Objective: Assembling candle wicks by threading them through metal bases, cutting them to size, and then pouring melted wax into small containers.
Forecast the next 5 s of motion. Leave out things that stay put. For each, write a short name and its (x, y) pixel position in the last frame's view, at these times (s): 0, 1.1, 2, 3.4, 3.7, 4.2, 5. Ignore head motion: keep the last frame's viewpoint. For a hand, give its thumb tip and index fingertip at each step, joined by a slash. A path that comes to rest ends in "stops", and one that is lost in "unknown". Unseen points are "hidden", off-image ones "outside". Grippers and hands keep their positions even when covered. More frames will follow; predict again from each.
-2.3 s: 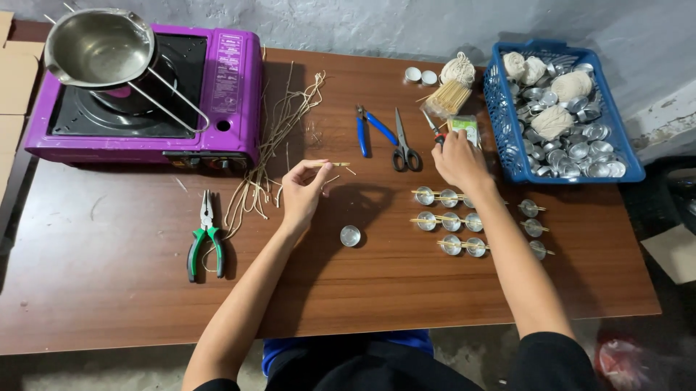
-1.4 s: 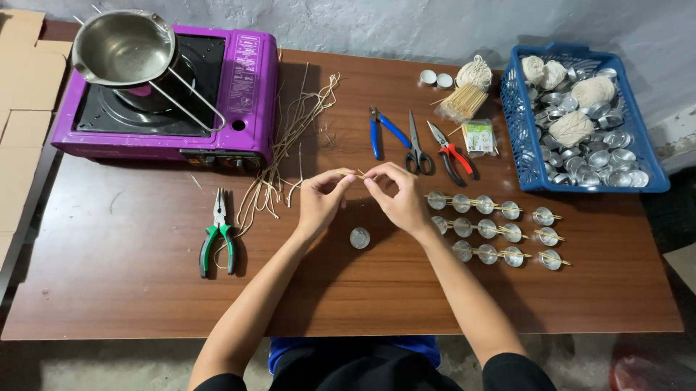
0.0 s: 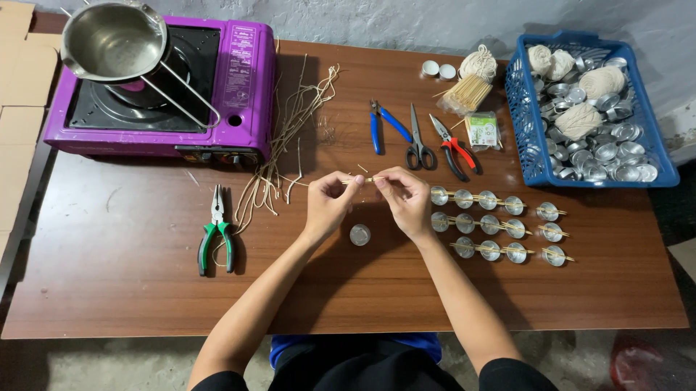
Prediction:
wooden toothpick wick holder: (368, 180) (368, 184) (366, 182) (367, 181) (367, 200) (372, 184) (375, 182)
left hand: (361, 179)/(361, 184) (371, 188)/(370, 182) (364, 189)/(364, 185) (362, 189)/(362, 185) (365, 186)/(365, 177) (361, 181)/(354, 164) (372, 194)/(371, 189)
right hand: (377, 178)/(373, 180) (374, 185)/(376, 186) (367, 183)/(366, 174) (366, 181)/(364, 179) (363, 190)/(364, 186) (370, 185)/(373, 172) (371, 181)/(373, 176)

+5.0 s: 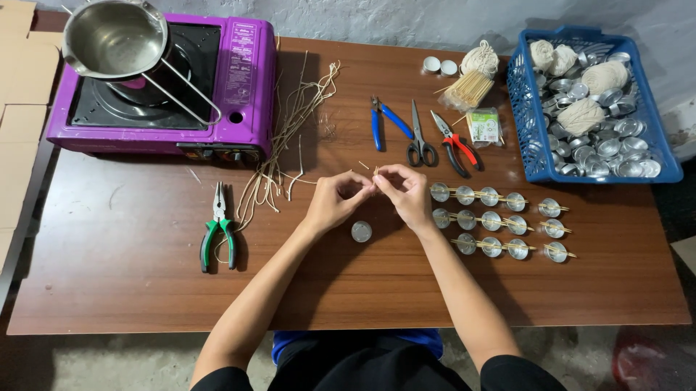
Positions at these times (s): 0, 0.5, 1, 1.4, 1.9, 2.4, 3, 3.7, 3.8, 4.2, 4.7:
wooden toothpick wick holder: (376, 178) (375, 185) (375, 180) (374, 187) (364, 183) (359, 182) (368, 181) (389, 176) (383, 176) (371, 178) (367, 179)
left hand: (374, 190)/(372, 185) (372, 194)/(371, 187) (349, 181)/(342, 171) (326, 167)/(325, 164) (364, 186)/(362, 182) (360, 181)/(359, 177) (363, 176)/(367, 169) (374, 173)/(369, 159) (375, 178)/(371, 170) (370, 179)/(365, 175) (362, 181)/(351, 166)
right hand: (372, 177)/(374, 172) (376, 177)/(373, 176) (374, 184)/(383, 178) (378, 189)/(375, 177) (364, 190)/(364, 178) (360, 192)/(360, 183) (368, 188)/(367, 179) (391, 183)/(391, 174) (387, 185)/(387, 175) (376, 188)/(373, 178) (373, 187)/(370, 173)

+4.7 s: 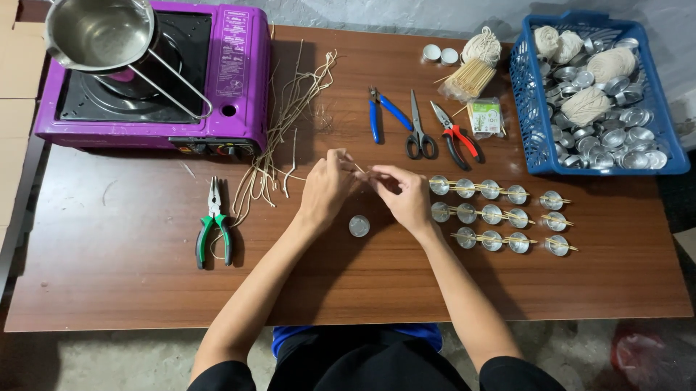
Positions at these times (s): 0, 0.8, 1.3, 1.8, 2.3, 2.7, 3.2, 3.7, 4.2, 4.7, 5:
left hand: (359, 174)/(347, 159) (371, 174)/(366, 165) (368, 176)/(370, 171) (368, 178)/(366, 171) (369, 177)/(365, 171) (371, 179)/(366, 171) (372, 179)/(366, 173) (370, 179)/(366, 174) (371, 177)/(368, 172) (371, 182)/(367, 171) (370, 181)/(368, 178)

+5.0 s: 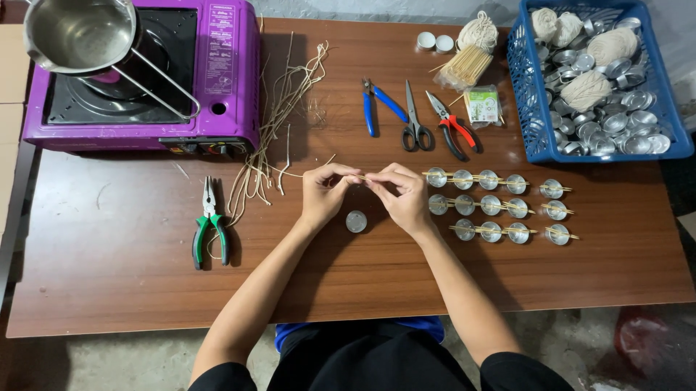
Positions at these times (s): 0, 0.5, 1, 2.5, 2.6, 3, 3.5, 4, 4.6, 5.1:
red-handled needle-nose pliers: (449, 123) (449, 123) (449, 123) (378, 180) (375, 180) (371, 176) (368, 175) stops
wooden toothpick wick holder: (362, 176) (363, 174) (364, 169) (343, 145) stops
short wick piece: hidden hidden (366, 166) (345, 145) stops
left hand: (365, 176)/(362, 173) (365, 174)/(362, 172) (356, 173)/(353, 171) (339, 153)/(334, 158) (339, 153)/(335, 158) (340, 152)/(336, 157) (335, 152)/(336, 148) stops
right hand: (367, 180)/(363, 175) (367, 177)/(365, 177) (386, 161)/(379, 152) (394, 189)/(390, 192) (393, 190)/(394, 195) (382, 190)/(388, 191) (371, 188)/(381, 190) (368, 186)/(380, 188) (365, 188)/(374, 187) (365, 188)/(374, 190)

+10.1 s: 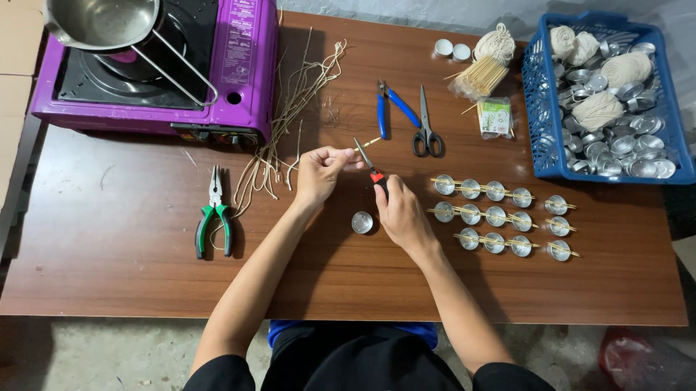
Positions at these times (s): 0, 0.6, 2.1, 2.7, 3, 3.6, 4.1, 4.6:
red-handled needle-nose pliers: (376, 176) (380, 178) (462, 129) (455, 120) (462, 124) stops
wooden toothpick wick holder: (362, 147) (364, 148) (356, 142) (361, 147) (362, 145) (373, 157) stops
short wick piece: (357, 142) (359, 144) (357, 143) (359, 148) (362, 146) (371, 157) stops
left hand: (357, 148)/(357, 153) (360, 148)/(359, 154) (355, 150)/(348, 142) (362, 154)/(355, 143) (359, 155)/(354, 144) (365, 163)/(364, 152) stops
right hand: (374, 188)/(384, 190) (376, 188)/(385, 191) (459, 141)/(476, 146) (449, 136)/(468, 132) (447, 128)/(459, 126) (371, 165)/(372, 162) stops

